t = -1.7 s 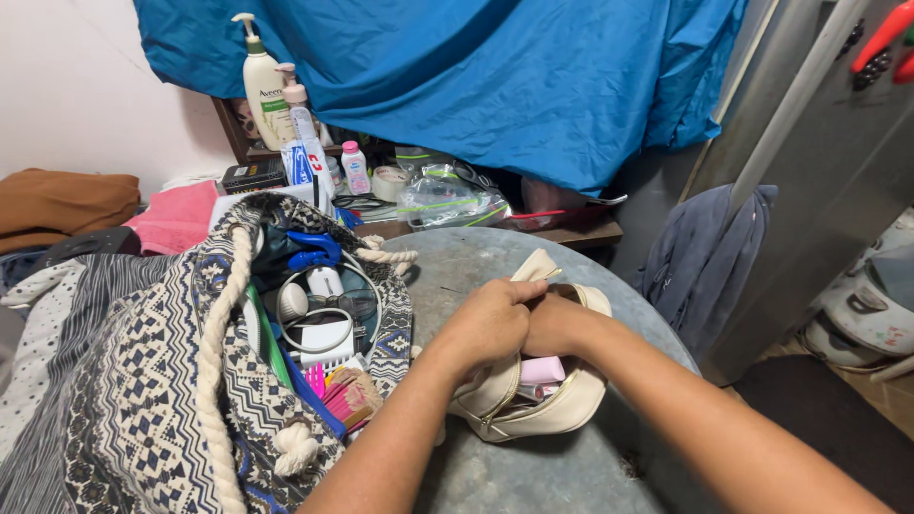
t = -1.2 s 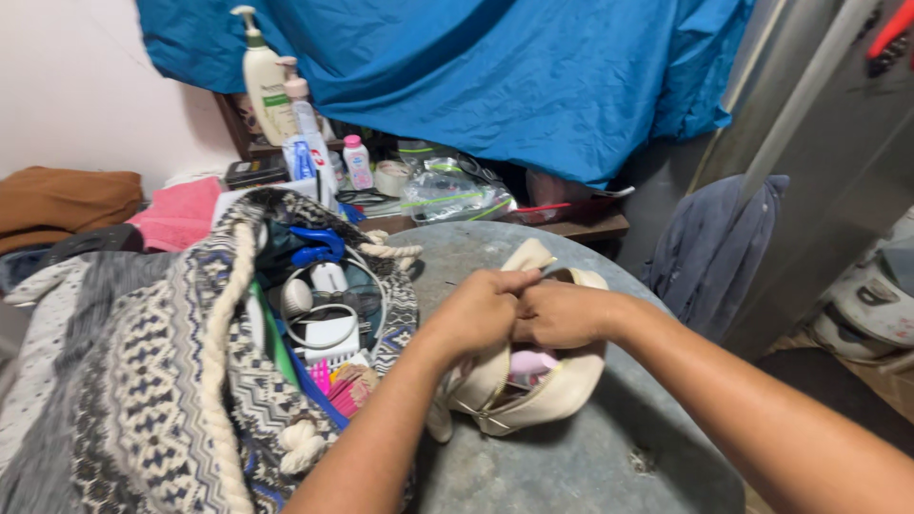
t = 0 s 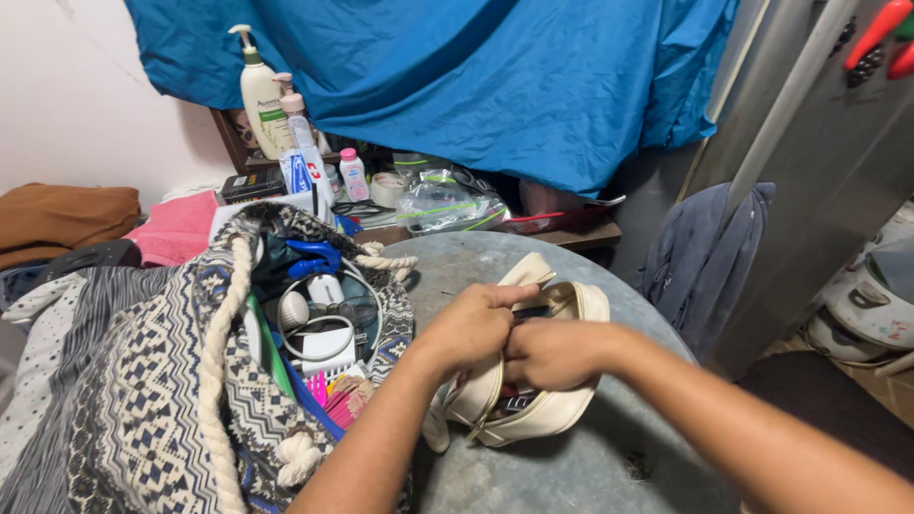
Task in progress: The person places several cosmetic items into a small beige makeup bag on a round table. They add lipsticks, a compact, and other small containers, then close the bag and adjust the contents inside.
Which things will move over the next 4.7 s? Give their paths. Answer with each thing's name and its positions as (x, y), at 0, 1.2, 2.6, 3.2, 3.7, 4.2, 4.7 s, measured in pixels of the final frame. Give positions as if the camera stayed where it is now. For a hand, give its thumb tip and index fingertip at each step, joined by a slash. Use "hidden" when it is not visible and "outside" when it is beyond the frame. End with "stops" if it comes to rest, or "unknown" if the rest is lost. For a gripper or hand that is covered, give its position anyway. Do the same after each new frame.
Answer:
left hand: (498, 323)/(534, 295) (497, 321)/(535, 289) (495, 327)/(531, 296) (498, 322)/(534, 293) (495, 316)/(527, 284) (512, 287)/(537, 254) (497, 298)/(528, 269)
right hand: (509, 378)/(511, 382) (524, 349)/(524, 328) (481, 389)/(480, 379) (509, 385)/(516, 381) (544, 274)/(557, 248) (536, 264)/(521, 271) (533, 262)/(518, 276)

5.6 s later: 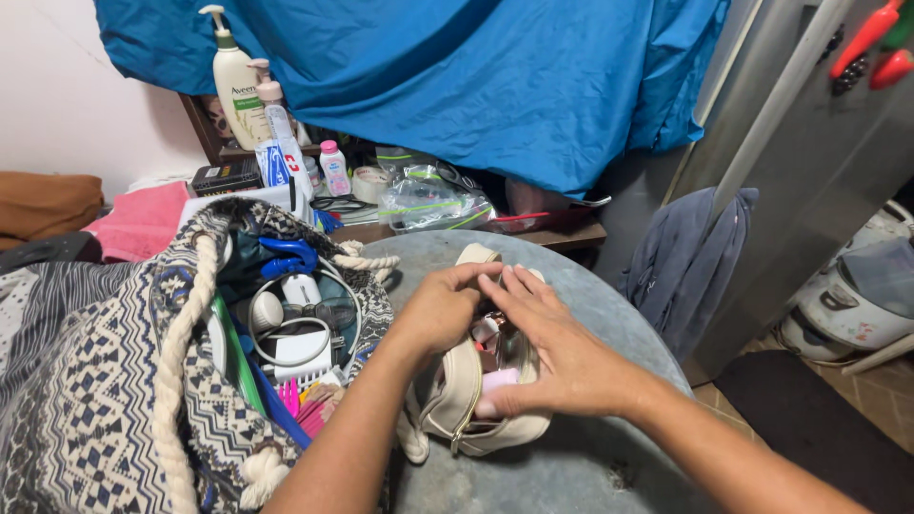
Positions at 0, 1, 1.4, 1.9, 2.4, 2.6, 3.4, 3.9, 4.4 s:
small beige makeup bag: (486, 363) (468, 346) (470, 337) (470, 334) (469, 332) (472, 331) (463, 337) (471, 326) (479, 319)
left hand: (480, 296)/(502, 272) (449, 305)/(459, 260) (451, 307)/(460, 256) (449, 316)/(459, 261) (450, 315)/(460, 261) (449, 315)/(461, 262) (450, 311)/(462, 262) (466, 287)/(423, 251) (495, 334)/(474, 286)
right hand: (490, 408)/(487, 281) (453, 404)/(469, 386) (470, 396)/(452, 371) (472, 426)/(445, 393) (457, 438)/(424, 407) (456, 438)/(428, 411) (464, 381)/(455, 376) (472, 307)/(494, 307) (478, 295)/(490, 285)

